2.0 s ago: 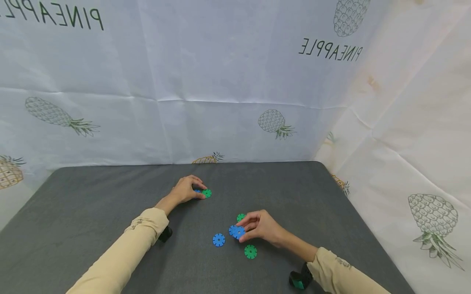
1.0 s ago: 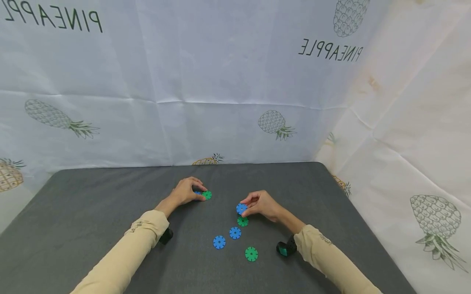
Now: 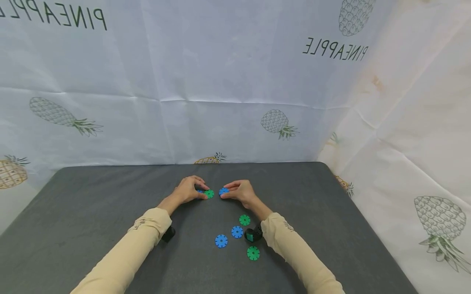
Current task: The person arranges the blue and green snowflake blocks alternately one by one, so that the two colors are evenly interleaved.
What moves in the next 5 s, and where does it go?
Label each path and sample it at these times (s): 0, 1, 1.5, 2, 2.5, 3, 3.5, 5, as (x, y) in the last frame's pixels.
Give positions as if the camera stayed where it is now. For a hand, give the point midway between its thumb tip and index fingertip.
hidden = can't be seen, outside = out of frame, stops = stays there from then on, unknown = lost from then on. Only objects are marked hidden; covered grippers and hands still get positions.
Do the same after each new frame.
left hand: (206, 196) (207, 196) (207, 196) (207, 195) (206, 194) (206, 195) (207, 193) (218, 195)
right hand: (222, 194) (218, 194) (218, 195) (218, 195) (218, 195) (218, 195) (218, 194) (246, 220)

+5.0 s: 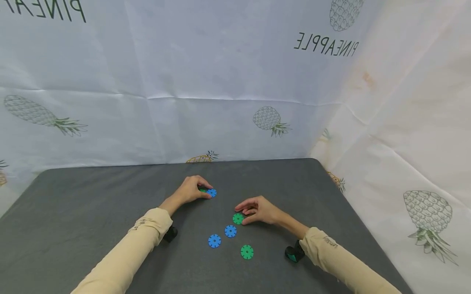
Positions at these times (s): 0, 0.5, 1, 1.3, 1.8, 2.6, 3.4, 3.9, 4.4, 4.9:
green snowflake block: (238, 218) (237, 218) (238, 219) (240, 221) (242, 223) (243, 219) (244, 213) (243, 205) (241, 201) (236, 195)
right hand: (239, 219) (238, 219) (238, 220) (240, 222) (241, 226) (242, 222) (243, 217) (242, 209) (240, 205) (234, 199)

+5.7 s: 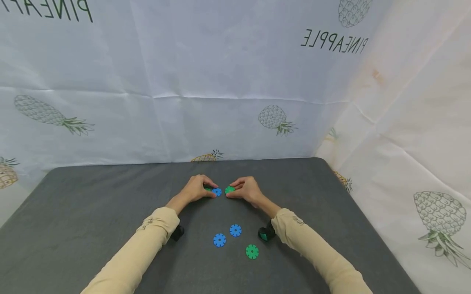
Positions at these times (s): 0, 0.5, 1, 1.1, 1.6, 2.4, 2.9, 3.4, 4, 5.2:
left hand: (216, 193) (216, 193) (215, 193) (215, 193) (215, 193) (216, 192) (216, 192) (227, 192) stops
right hand: (227, 193) (225, 193) (225, 191) (226, 191) (226, 192) (226, 192) (226, 192) (242, 192) (230, 229) (217, 236)

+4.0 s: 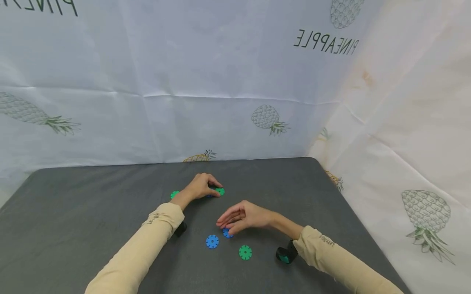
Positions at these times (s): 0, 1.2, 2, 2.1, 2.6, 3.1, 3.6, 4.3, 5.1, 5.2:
blue snowflake block: (212, 241) (214, 246) (215, 260) stops
right hand: (223, 230) (210, 238) (209, 253) (208, 250) (215, 261) (210, 260) (210, 266) stops

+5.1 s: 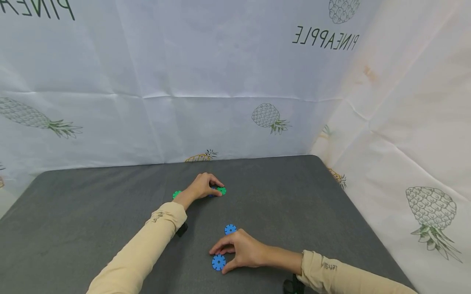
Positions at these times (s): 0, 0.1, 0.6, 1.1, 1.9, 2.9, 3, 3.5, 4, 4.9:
blue snowflake block: (219, 262) (218, 263) (217, 266) (220, 261) (221, 254) (234, 220) (236, 218) (239, 210) (235, 196) (231, 191)
right hand: (214, 268) (214, 268) (215, 270) (215, 266) (218, 257) (232, 223) (234, 221) (237, 212) (233, 199) (228, 193)

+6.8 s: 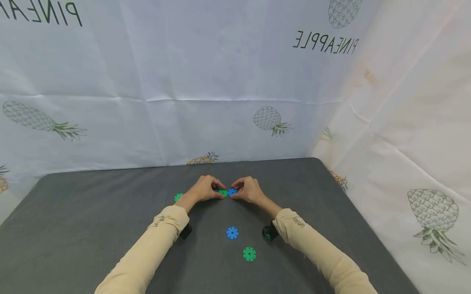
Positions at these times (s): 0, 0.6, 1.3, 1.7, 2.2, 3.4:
right hand: (231, 194) (230, 194) (235, 192) (243, 197) (248, 220) (248, 262)

